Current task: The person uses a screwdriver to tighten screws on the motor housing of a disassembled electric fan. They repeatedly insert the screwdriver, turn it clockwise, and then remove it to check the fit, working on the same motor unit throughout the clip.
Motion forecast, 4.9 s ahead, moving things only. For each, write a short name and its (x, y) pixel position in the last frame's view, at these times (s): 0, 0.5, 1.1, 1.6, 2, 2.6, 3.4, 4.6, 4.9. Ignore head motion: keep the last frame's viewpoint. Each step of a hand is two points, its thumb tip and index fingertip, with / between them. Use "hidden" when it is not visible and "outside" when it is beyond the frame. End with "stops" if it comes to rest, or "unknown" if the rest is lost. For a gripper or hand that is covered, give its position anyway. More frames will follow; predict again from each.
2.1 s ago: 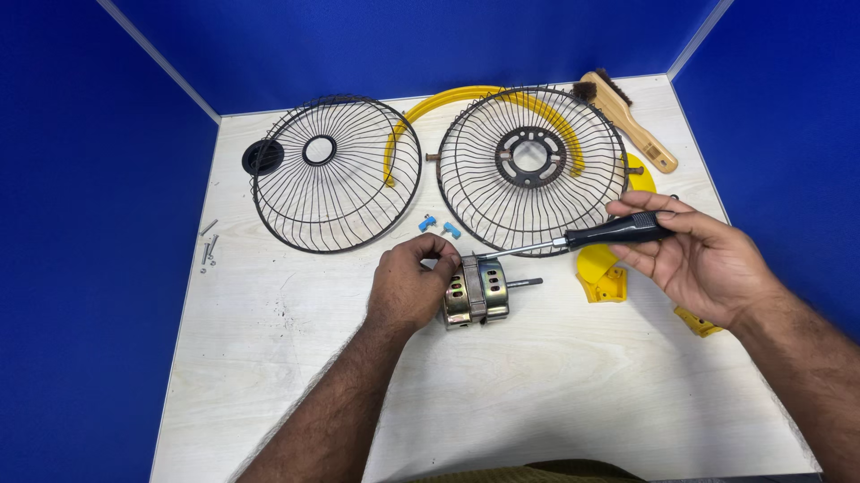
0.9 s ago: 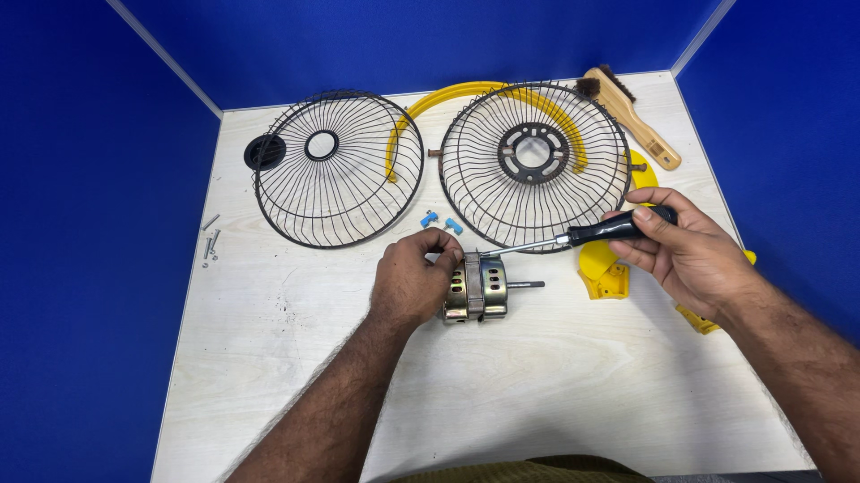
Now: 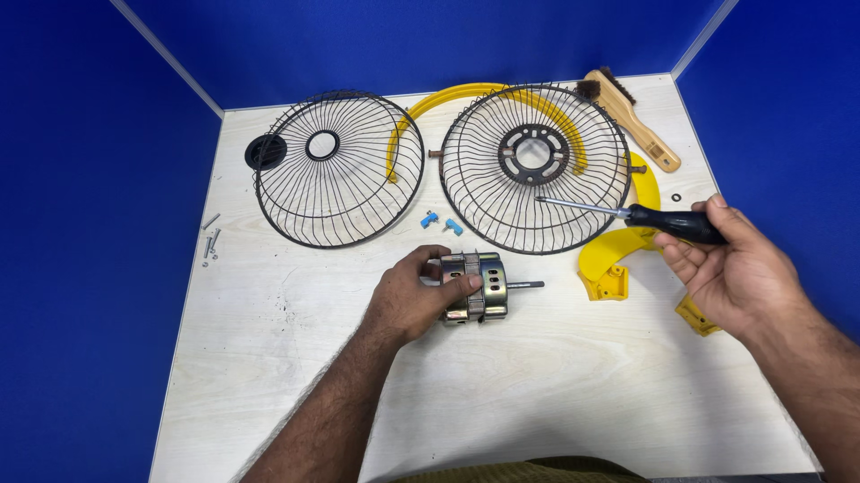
black-handled screwdriver: (634, 216) (609, 231) (582, 233) (405, 309) (371, 313) (370, 282) (404, 305) stops
metal fan motor: (476, 287) (476, 282) (459, 274) stops
silver bolt: (215, 239) (215, 239) (215, 239) (215, 239) (215, 239) (215, 239) hidden (214, 237) (301, 238)
left hand: (477, 276)/(440, 259) (489, 318)/(451, 235) (471, 315)/(413, 226) (299, 306)/(281, 292) (284, 310)/(235, 276) (264, 301)/(220, 265) (261, 304)/(229, 269) (243, 302)/(249, 296) (258, 294)/(258, 285)
right hand: (720, 201)/(698, 216) (689, 215)/(667, 227) (638, 246)/(643, 245) (432, 343)/(416, 315) (367, 362)/(353, 337) (323, 324)/(315, 291) (228, 252)/(196, 228) (225, 233)/(230, 234) (307, 245)/(309, 252)

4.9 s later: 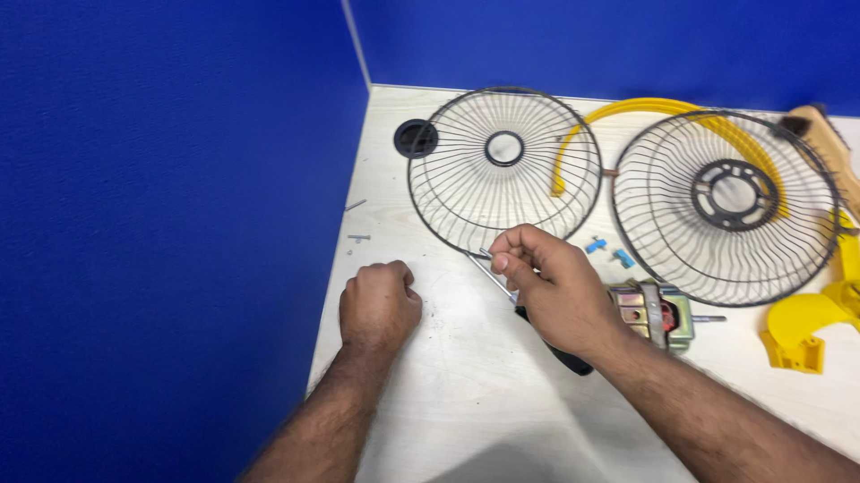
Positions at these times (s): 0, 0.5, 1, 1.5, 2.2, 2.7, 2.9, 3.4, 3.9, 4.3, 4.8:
silver bolt: (486, 254) (643, 268) (679, 286) (702, 298) (655, 285) (653, 285) (651, 284) (647, 285) (644, 284) hidden hidden
small silver nut: hidden (637, 265) (675, 284) (587, 288) (619, 285) (620, 281) (623, 281) (616, 279) hidden hidden hidden
left hand: (406, 293)/(405, 283) (627, 270)/(635, 281) (678, 293)/(672, 276) (586, 291)/(580, 288) (612, 286)/(606, 288) (614, 281)/(608, 292) (619, 280)/(610, 290) (609, 278)/(604, 286) (604, 278)/(601, 279) (610, 268)/(593, 274) (607, 272)/(592, 279)
right hand: (499, 264)/(495, 270) (669, 287)/(647, 276) (709, 301)/(690, 288) (727, 302)/(705, 297) (685, 284)/(682, 259) (679, 282)/(678, 255) (675, 276)/(673, 255) (670, 291)/(653, 248) (662, 308)/(655, 284) (659, 311)/(648, 286) (640, 441)/(632, 414)

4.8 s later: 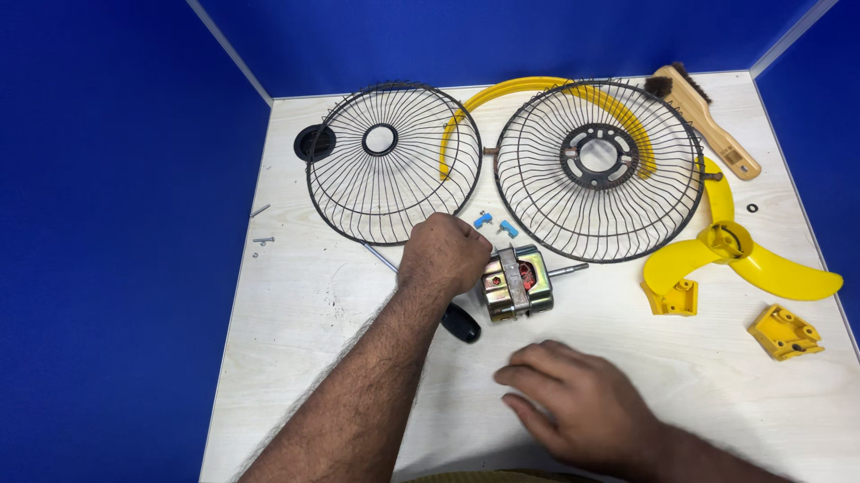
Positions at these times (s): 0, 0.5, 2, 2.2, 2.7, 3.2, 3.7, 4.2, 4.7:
black-handled screwdriver: (443, 311) (443, 311) (633, 222) (632, 221) (629, 221) (628, 222) (631, 223) (636, 230) (637, 236)
right hand: (513, 401)/(504, 377) (437, 386)/(438, 326) (695, 193)/(678, 198) (694, 194)/(676, 199) (688, 194)/(678, 200) (690, 198)/(672, 202) (695, 198)/(678, 196) (700, 220)/(689, 203) (697, 226)/(690, 198)

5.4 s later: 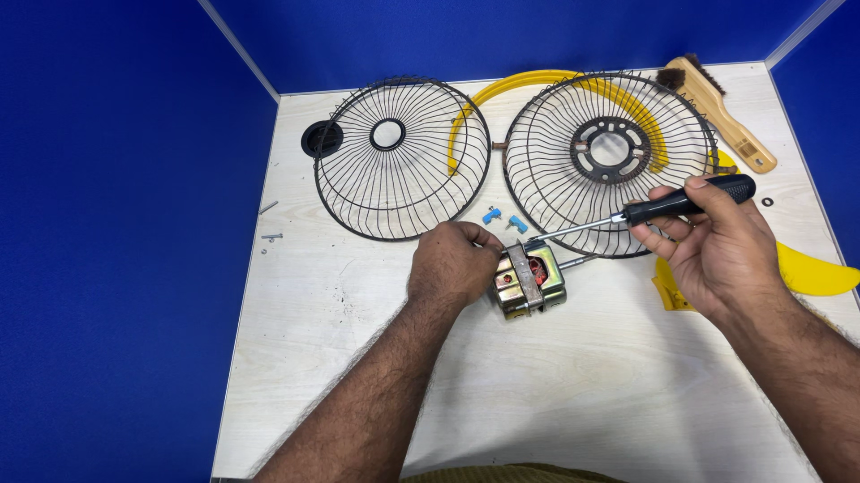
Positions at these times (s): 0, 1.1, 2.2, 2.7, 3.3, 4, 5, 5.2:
left hand: (495, 251)/(495, 258) (492, 250)/(496, 257) (486, 265)/(487, 259) (526, 287)/(488, 255) (513, 286)/(496, 244) stops
right hand: (692, 182)/(687, 183) (681, 185)/(685, 180) (680, 187)/(701, 177) (715, 176)/(696, 163) (731, 187)/(701, 187) (729, 194)/(709, 173) (734, 184)/(705, 172) (741, 184)/(708, 170)

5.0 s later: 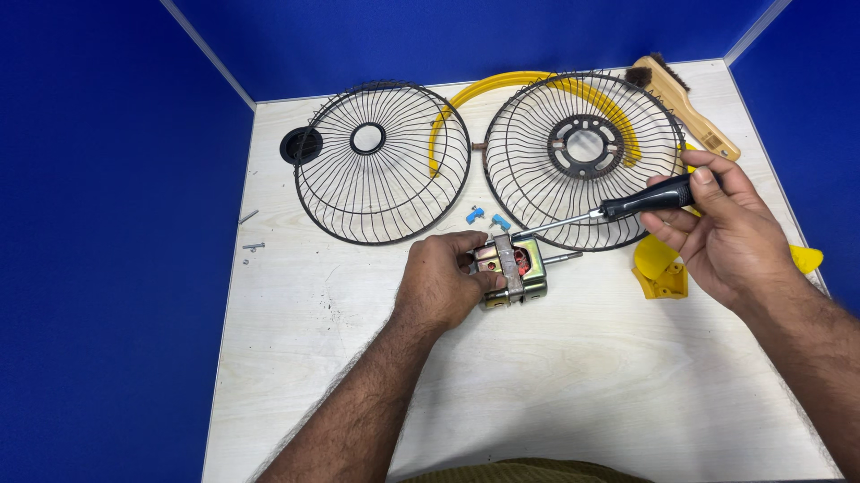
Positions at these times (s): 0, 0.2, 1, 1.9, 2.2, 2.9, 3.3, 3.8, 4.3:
left hand: (502, 281)/(485, 242) (502, 282)/(485, 243) (504, 282)/(485, 245) (503, 282)/(484, 245) (503, 283)/(484, 245) (502, 285)/(485, 245) (471, 237)/(482, 248) (478, 239)/(484, 250) (479, 238)/(482, 250)
right hand: (706, 173)/(679, 163) (713, 173)/(682, 161) (692, 171)/(676, 162) (701, 169)/(680, 157) (695, 176)/(681, 160) (705, 182)/(681, 169) (696, 188)/(681, 172) (704, 188)/(681, 165) (704, 183)/(681, 169)

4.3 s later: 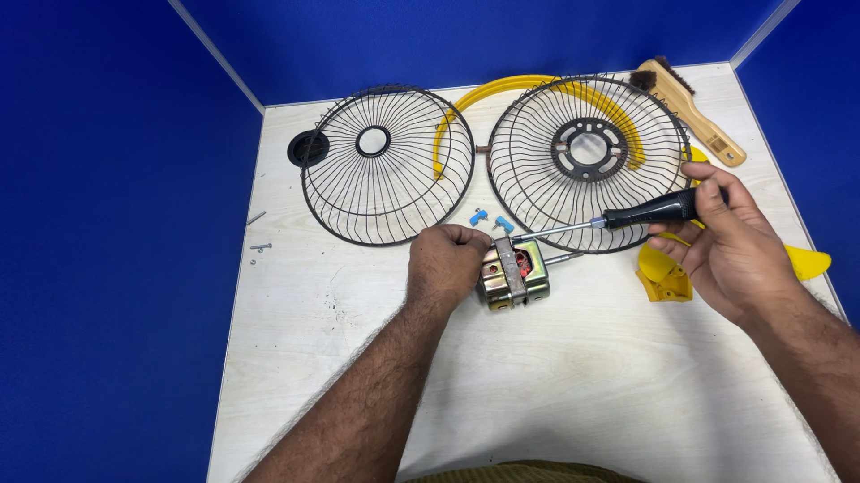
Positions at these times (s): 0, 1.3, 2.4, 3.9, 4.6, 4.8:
right hand: (706, 184)/(683, 170) (713, 168)/(677, 159) (704, 177)/(686, 150) (697, 179)/(689, 142) (698, 186)/(684, 150) (696, 181)/(684, 152)

